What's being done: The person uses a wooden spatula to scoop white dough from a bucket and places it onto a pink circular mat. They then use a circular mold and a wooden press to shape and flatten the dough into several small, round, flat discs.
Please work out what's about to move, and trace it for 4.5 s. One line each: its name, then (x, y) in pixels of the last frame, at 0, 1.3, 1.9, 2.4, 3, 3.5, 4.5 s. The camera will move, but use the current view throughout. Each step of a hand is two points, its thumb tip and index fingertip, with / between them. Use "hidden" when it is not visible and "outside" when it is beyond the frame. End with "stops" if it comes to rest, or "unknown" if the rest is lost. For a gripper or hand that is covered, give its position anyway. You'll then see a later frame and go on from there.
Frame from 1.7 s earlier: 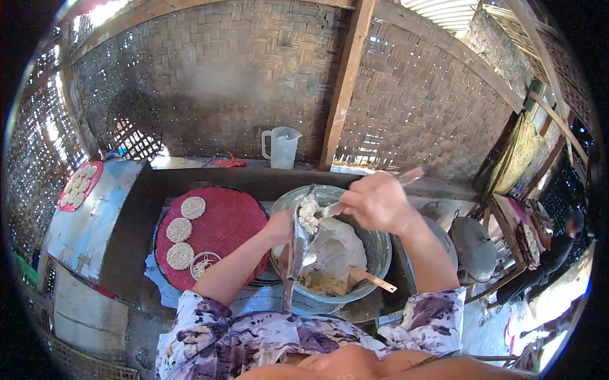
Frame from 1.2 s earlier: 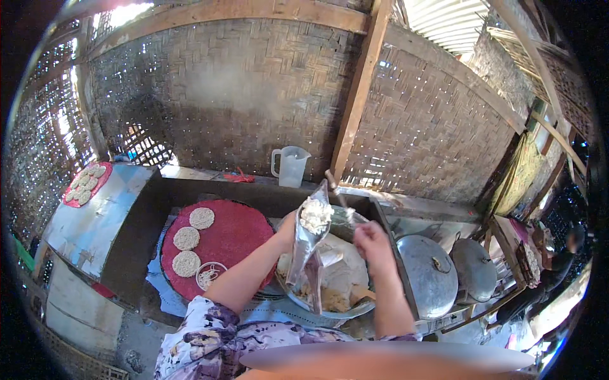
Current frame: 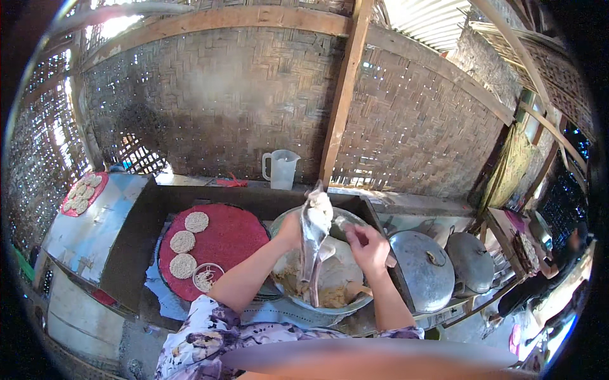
wooden press base with metal barrel: (315, 222) (213, 272) (182, 278) (199, 263) (197, 256) (198, 265) (203, 268)
wooden press plunger with white peg: (319, 261) (295, 272) (193, 263) (199, 246) (216, 233) (209, 248) (211, 253)
left hand: (311, 223)/(312, 214) (236, 287)/(232, 253) (201, 295)/(195, 276) (213, 279)/(206, 262) (149, 196)/(178, 174) (145, 223)/(162, 223) (150, 224)/(166, 231)
right hand: (348, 235)/(355, 233) (327, 262)/(279, 258) (210, 299)/(195, 251) (209, 292)/(204, 243) (251, 236)/(231, 271) (234, 252)/(239, 278) (235, 268)/(248, 280)

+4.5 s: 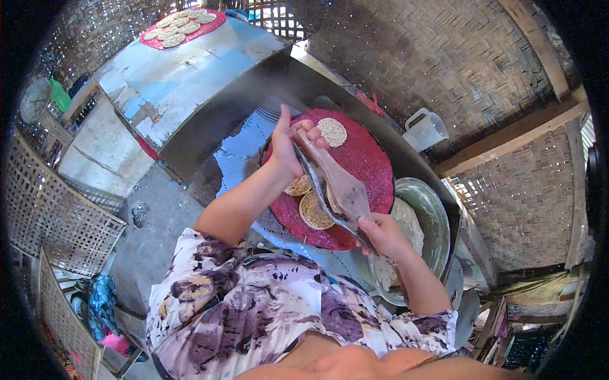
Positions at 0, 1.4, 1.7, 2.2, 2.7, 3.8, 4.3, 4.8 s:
wooden press base with metal barrel: (325, 199) (229, 163) (233, 159) (235, 161) (317, 149) (332, 163) (346, 164) (346, 152)
wooden press plunger with white peg: (346, 190) (200, 150) (205, 147) (210, 150) (345, 153) (351, 160) (361, 160) (364, 156)
white ring mold: (318, 210) (316, 212) (331, 187) (327, 178) hidden (332, 175) stops
left hand: (283, 107)/(303, 130) (253, 154)/(242, 152) (258, 155)/(246, 153) (257, 162)/(248, 160) (323, 158)/(322, 131) (298, 73)/(327, 86) (313, 72)/(342, 90) (339, 141)/(345, 144)
right hand: (360, 220)/(357, 234) (337, 211)/(340, 211) (351, 192)/(354, 193) (347, 181)/(350, 182) (361, 188)/(330, 202) (365, 179)/(356, 198) (374, 183)/(370, 194) (378, 180)/(368, 192)

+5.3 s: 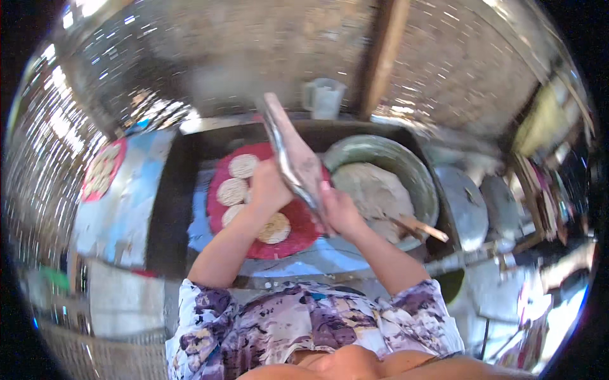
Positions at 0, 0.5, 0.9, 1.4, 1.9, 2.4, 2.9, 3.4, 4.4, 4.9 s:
wooden press base with metal barrel: (288, 171) (388, 221) (360, 179) (318, 151) (292, 165) (285, 170) (298, 171) (327, 173) (347, 177) (359, 187)
wooden press plunger with white peg: (303, 163) (395, 216) (462, 208) (383, 162) (351, 181) (337, 189) (347, 193) (340, 209) (356, 206) (362, 213)
wooden spatula: hidden hidden hidden hidden (424, 207) (410, 225) (398, 234) (431, 199) (444, 150) (432, 161)
left hand: (300, 179)/(292, 167) (381, 212)/(384, 203) (372, 194)/(373, 180) (343, 153)/(339, 135) (322, 179)/(311, 147) (316, 181)/(312, 162) (327, 182)/(323, 167) (342, 174)/(339, 158) (357, 151)/(368, 149) (371, 175)/(369, 158)
right hand: (318, 183)/(318, 200) (391, 213)/(403, 190) (493, 191)/(504, 183) (388, 224)/(388, 222) (421, 214)/(422, 212) (403, 227)/(406, 227) (393, 239)/(395, 235) (443, 210)/(439, 204) (446, 162)/(447, 150) (414, 173)/(417, 169)

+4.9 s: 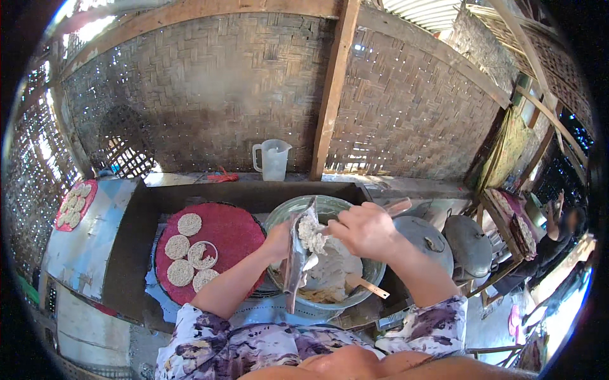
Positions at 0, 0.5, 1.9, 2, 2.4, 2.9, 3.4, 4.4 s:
wooden press base with metal barrel: (298, 247) (289, 239) (297, 244) (299, 243) (293, 222) (299, 219) (298, 221) (291, 216)
wooden press plunger with white peg: (301, 273) (295, 268) (286, 279) (287, 279) (311, 252) (313, 248) (311, 254) (305, 247)
wooden spatula: (360, 219) (365, 212) (359, 212) (359, 215) (334, 222) (354, 221) (349, 238) (352, 239)
left hand: (309, 236)/(309, 219) (301, 235)/(303, 218) (308, 237)/(309, 221) (308, 236)/(309, 220) (306, 219)/(308, 205) (293, 202)/(308, 200) (292, 208)/(302, 205) (296, 215)/(299, 209)
right hand: (341, 233)/(344, 229) (376, 218)/(381, 210) (340, 229)/(345, 223) (337, 231)/(342, 226) (344, 229)/(344, 227) (358, 235)/(365, 232) (343, 244)/(350, 242) (350, 248)/(357, 244)

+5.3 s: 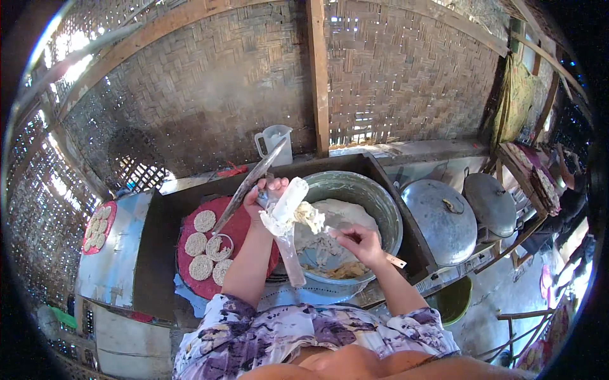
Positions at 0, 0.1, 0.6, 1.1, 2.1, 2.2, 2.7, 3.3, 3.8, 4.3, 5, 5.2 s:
wooden press base with metal barrel: (249, 182) (248, 181) (294, 190) (259, 193) (190, 246) (195, 242) (205, 236) (202, 229) (212, 231) (219, 235) (214, 235) (201, 210)
wooden press plunger with white peg: (281, 223) (284, 219) (319, 192) (285, 194) (201, 227) (195, 229) (199, 226) (213, 205) (220, 213) (230, 222) (223, 220) (212, 198)
wooden spatula: (335, 233) (338, 233) (353, 230) (373, 228) (350, 259) stops
left hand: (254, 192)/(260, 188) (263, 188)/(269, 183) (286, 171)/(294, 168) (251, 179)/(255, 174) (205, 258)/(200, 238) (209, 255)/(205, 235) (220, 248)/(212, 229) (160, 203)/(173, 159) (172, 187)/(184, 194) (184, 194)/(192, 203) (172, 194)/(186, 193) (215, 225)/(215, 203)
right hand: (340, 240)/(342, 235) (349, 241)/(351, 237) (356, 237)/(359, 240) (367, 232)/(376, 233) (213, 260)/(199, 215) (210, 264)/(193, 223) (208, 264)/(200, 222) (260, 242)/(254, 238) (240, 230)/(246, 239) (243, 241)/(257, 246) (236, 243)/(249, 241) (214, 227)/(229, 211)

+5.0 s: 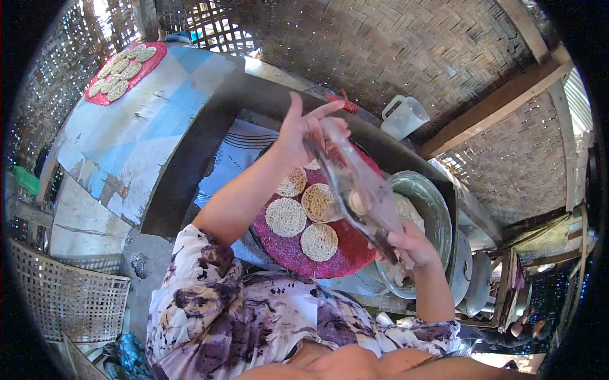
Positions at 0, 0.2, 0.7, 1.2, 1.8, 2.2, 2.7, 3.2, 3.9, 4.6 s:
wooden press base with metal barrel: (347, 201) (353, 161) (216, 179) (213, 184) (216, 192) (218, 194) (225, 197) (247, 190) (332, 228) (318, 217)
wooden press plunger with white peg: (376, 195) (384, 163) (184, 176) (178, 178) (175, 178) (177, 181) (188, 187) (215, 186) (364, 221) (336, 205)
white ring mold: (322, 203) (322, 203) (316, 201) (330, 193) (350, 232) (312, 229) stops
round pink mat on tray: (320, 207) (320, 207) (320, 207) (320, 207) (320, 207) (317, 202) (326, 196) (319, 200) stops
left hand: (303, 97)/(328, 114) (341, 180)/(353, 151) (230, 167)/(231, 165) (239, 183)/(229, 180) (241, 181)/(225, 183) (245, 184)/(231, 183) (252, 193)/(241, 187) (262, 194)/(254, 186) (279, 117)/(327, 122) (256, 108)/(290, 114)
right hand: (385, 238)/(372, 224) (392, 217)/(377, 182) (339, 197)/(343, 200) (352, 194)/(354, 197) (369, 231)/(373, 233) (379, 215)/(376, 218) (352, 250)/(347, 247) (350, 256)/(345, 251) (387, 231)/(354, 249) (358, 221)/(349, 245)

